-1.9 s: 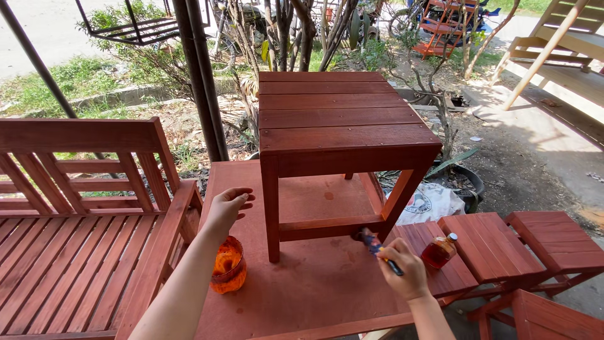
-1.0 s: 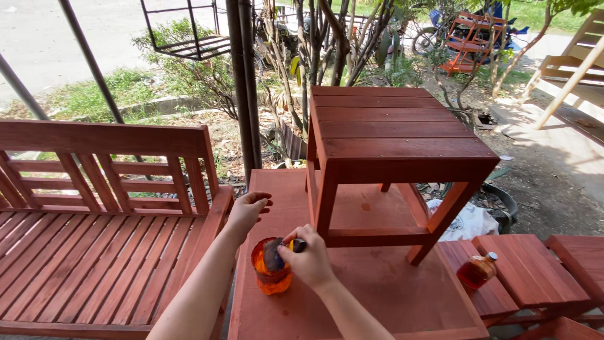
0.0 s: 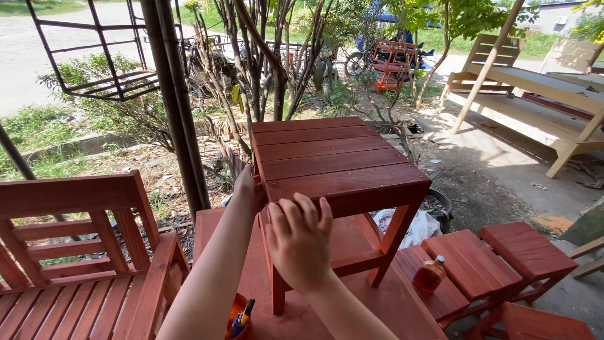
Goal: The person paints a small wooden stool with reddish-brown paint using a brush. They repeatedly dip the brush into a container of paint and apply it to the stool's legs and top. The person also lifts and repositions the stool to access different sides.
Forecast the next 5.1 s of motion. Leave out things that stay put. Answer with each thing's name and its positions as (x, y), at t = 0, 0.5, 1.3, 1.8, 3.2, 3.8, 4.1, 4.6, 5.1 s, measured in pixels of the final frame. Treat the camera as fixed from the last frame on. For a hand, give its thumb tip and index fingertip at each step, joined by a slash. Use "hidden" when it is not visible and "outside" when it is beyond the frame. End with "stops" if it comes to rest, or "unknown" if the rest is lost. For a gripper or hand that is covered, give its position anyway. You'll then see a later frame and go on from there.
paintbrush with black and yellow handle: (242, 321) (242, 321) (242, 321) (242, 321) (242, 321) (245, 337) (242, 330) (237, 316) (241, 330)
orange plastic paint cup: (238, 319) (238, 319) (238, 319) (238, 319) (238, 319) outside (234, 332) (232, 316) (231, 335)
left hand: (247, 159)/(269, 167) (232, 168)/(254, 176) (303, 202)/(317, 194) (311, 198)/(316, 197) outside/(242, 318) outside outside/(214, 333) outside/(208, 331) outside
right hand: (269, 222)/(273, 204) (263, 225)/(272, 203) (387, 236)/(382, 212) (395, 237)/(388, 215) (299, 324)/(301, 310) outside outside/(239, 339) outside outside

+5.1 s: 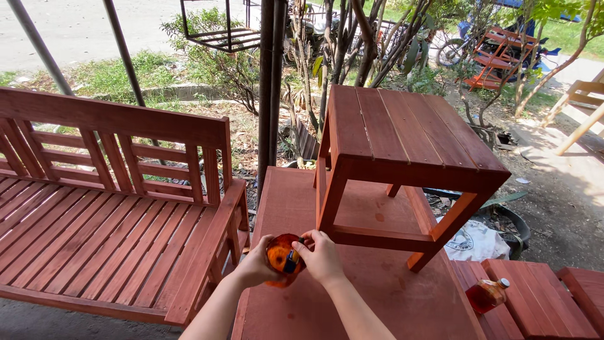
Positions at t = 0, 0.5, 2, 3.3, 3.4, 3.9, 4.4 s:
paintbrush with black and yellow handle: (293, 258) (291, 247) (313, 235) (280, 225) (284, 224) (303, 230) (323, 243)
orange plastic paint cup: (282, 261) (283, 262) (294, 248) (278, 243) (278, 242) (281, 245) (282, 255)
left hand: (285, 281)/(275, 236) (285, 276)/(272, 239) (299, 263)/(285, 225) (282, 253)/(269, 224) (282, 254)/(271, 225) (287, 258)/(273, 226) (276, 263)/(264, 224)
right hand: (295, 242)/(303, 240) (284, 255)/(289, 236) (317, 229)/(322, 226) (287, 234)/(288, 230) (289, 230)/(291, 226) (312, 227)/(313, 222) (346, 238)/(342, 237)

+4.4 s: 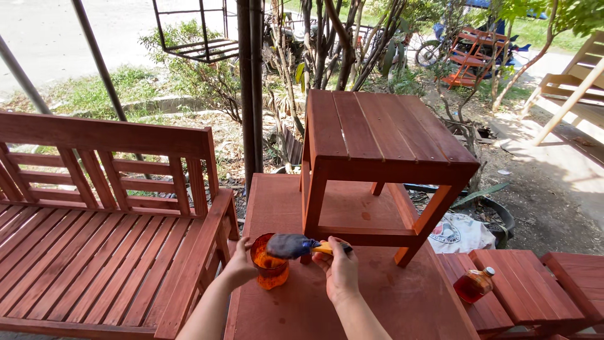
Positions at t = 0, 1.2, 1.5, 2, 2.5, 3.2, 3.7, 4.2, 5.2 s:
paintbrush with black and yellow handle: (310, 246) (535, 218) (539, 227) (461, 195) (533, 220) (530, 214) (423, 247) (387, 219) (430, 241)
left hand: (262, 272)/(248, 232) (310, 204)/(305, 182) (308, 205)/(304, 183) (312, 200)/(308, 178) (317, 203)/(313, 181) (322, 209)/(317, 188) (309, 216)/(305, 195) (298, 203)/(295, 183) (308, 217)/(304, 195)
right hand: (334, 240)/(330, 239) (553, 237)/(555, 233) (553, 240)/(565, 241) (469, 205)/(476, 205) (548, 230)/(553, 229) (547, 223)/(549, 223) (436, 240)/(437, 242) (400, 211)/(400, 213) (443, 232)/(445, 234)

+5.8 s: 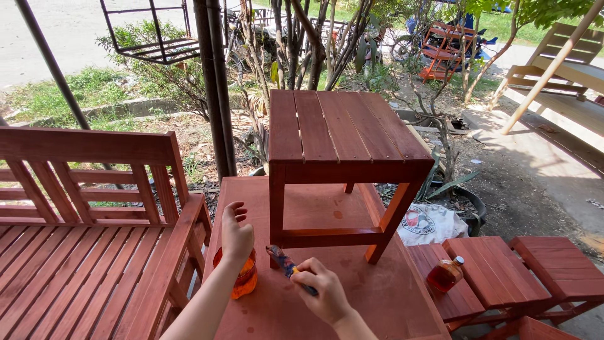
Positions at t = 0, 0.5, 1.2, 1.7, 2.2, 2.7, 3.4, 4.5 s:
paintbrush with black and yellow handle: (290, 269) (423, 259) (284, 275) (386, 261) (461, 254) (506, 247) (485, 184) (465, 174)
left hand: (246, 227)/(243, 205) (265, 226)/(261, 206) (238, 232)/(235, 212) (264, 232)/(260, 211) (302, 231)/(296, 216) (354, 243)/(354, 227) (407, 198)/(405, 185) (443, 201)/(435, 193)
right hand: (294, 284)/(295, 279) (426, 262)/(430, 261) (284, 283)/(290, 285) (388, 266)/(393, 267) (472, 253)/(475, 255) (523, 240)/(524, 241) (495, 179)/(494, 178) (467, 162)/(465, 162)

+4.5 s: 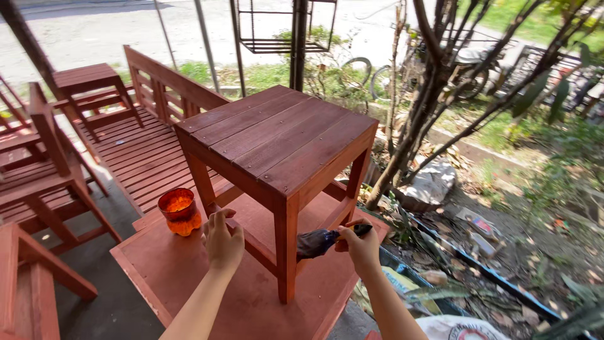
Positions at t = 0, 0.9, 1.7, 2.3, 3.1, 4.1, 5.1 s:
paintbrush with black and yellow handle: (332, 238) (337, 234) (344, 222) (353, 212) (350, 220) (341, 248) (382, 209)
left hand: (237, 227)/(233, 213) (250, 222)/(245, 211) (246, 236)/(239, 224) (243, 238)/(236, 224) (242, 241)/(236, 228) (243, 247)/(239, 236) (241, 246)/(236, 235)
right hand: (344, 226)/(350, 227) (339, 253)/(342, 250) (354, 217)/(357, 216) (352, 220)/(357, 219) (360, 217)/(363, 219) (344, 259)/(349, 263) (386, 213)/(389, 215)

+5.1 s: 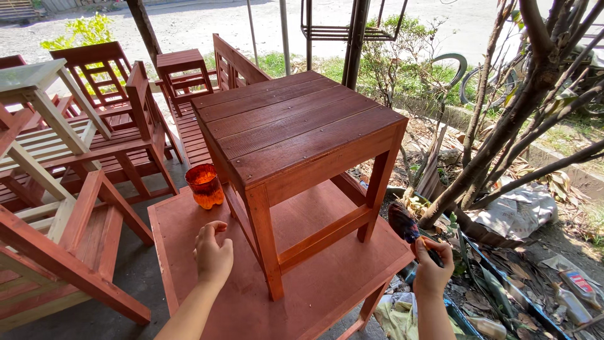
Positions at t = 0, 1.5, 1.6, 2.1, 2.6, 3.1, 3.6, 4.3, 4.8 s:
paintbrush with black and yellow handle: (414, 235) (335, 315) (364, 299) (398, 259) (379, 233) (402, 179) (423, 140) (365, 214) (362, 150)
left hand: (226, 240)/(223, 227) (195, 255)/(192, 239) (200, 246)/(196, 231) (213, 223)/(210, 213) (215, 217)/(212, 205) (205, 201)/(201, 191) (188, 202)/(184, 190) (162, 191)/(159, 182) (163, 186)/(160, 172)
right hand: (419, 241)/(423, 245) (354, 320)/(358, 319) (381, 305)/(385, 306) (411, 254)/(416, 259) (392, 228)/(398, 233) (430, 184)/(435, 190) (464, 155)/(452, 153) (383, 231)/(398, 230) (368, 171)/(380, 164)

